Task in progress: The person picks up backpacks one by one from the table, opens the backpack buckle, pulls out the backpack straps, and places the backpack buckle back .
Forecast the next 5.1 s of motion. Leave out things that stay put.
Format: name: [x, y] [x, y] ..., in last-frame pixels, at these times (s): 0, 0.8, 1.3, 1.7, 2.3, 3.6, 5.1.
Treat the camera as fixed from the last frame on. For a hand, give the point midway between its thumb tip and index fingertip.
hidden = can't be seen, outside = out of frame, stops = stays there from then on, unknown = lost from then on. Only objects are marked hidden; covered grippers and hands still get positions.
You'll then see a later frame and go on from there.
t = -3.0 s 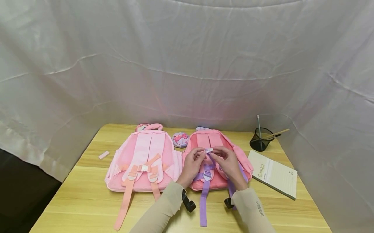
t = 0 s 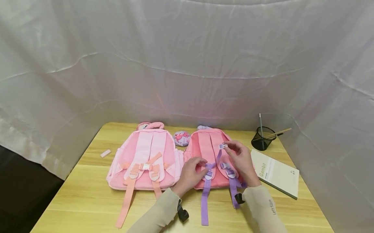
purple chest strap with buckle: [220, 154] [225, 156] [228, 157] [228, 159] [228, 161] [227, 162] [224, 163]
left hand: [208, 165] [208, 167] [208, 168] [208, 168] [208, 168] [208, 168] [168, 158]
right hand: [226, 145] [235, 147] [238, 150] [240, 153] [239, 157] [238, 159] [215, 150]

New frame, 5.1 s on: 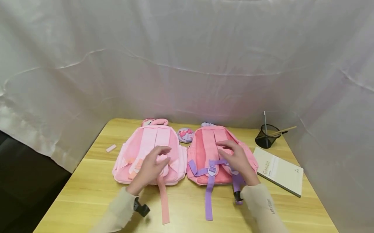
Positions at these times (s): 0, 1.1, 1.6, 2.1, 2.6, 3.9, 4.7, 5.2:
left hand: [172, 154] [147, 162] [148, 164] [149, 163] [149, 163] [148, 162] stops
right hand: [219, 147] [152, 163] [153, 164] [155, 163] stops

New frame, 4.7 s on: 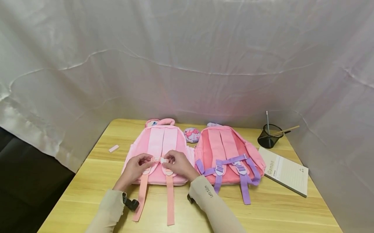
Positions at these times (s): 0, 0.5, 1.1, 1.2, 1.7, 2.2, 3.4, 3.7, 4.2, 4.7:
right hand: [165, 162] [165, 162] [166, 160] [165, 160] [163, 158] [163, 159] [158, 159] [156, 158] [154, 159] [158, 159]

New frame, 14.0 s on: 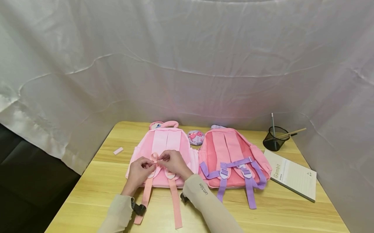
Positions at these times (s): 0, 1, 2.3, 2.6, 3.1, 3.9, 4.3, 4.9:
right hand: [159, 161] [159, 157] [159, 155] stops

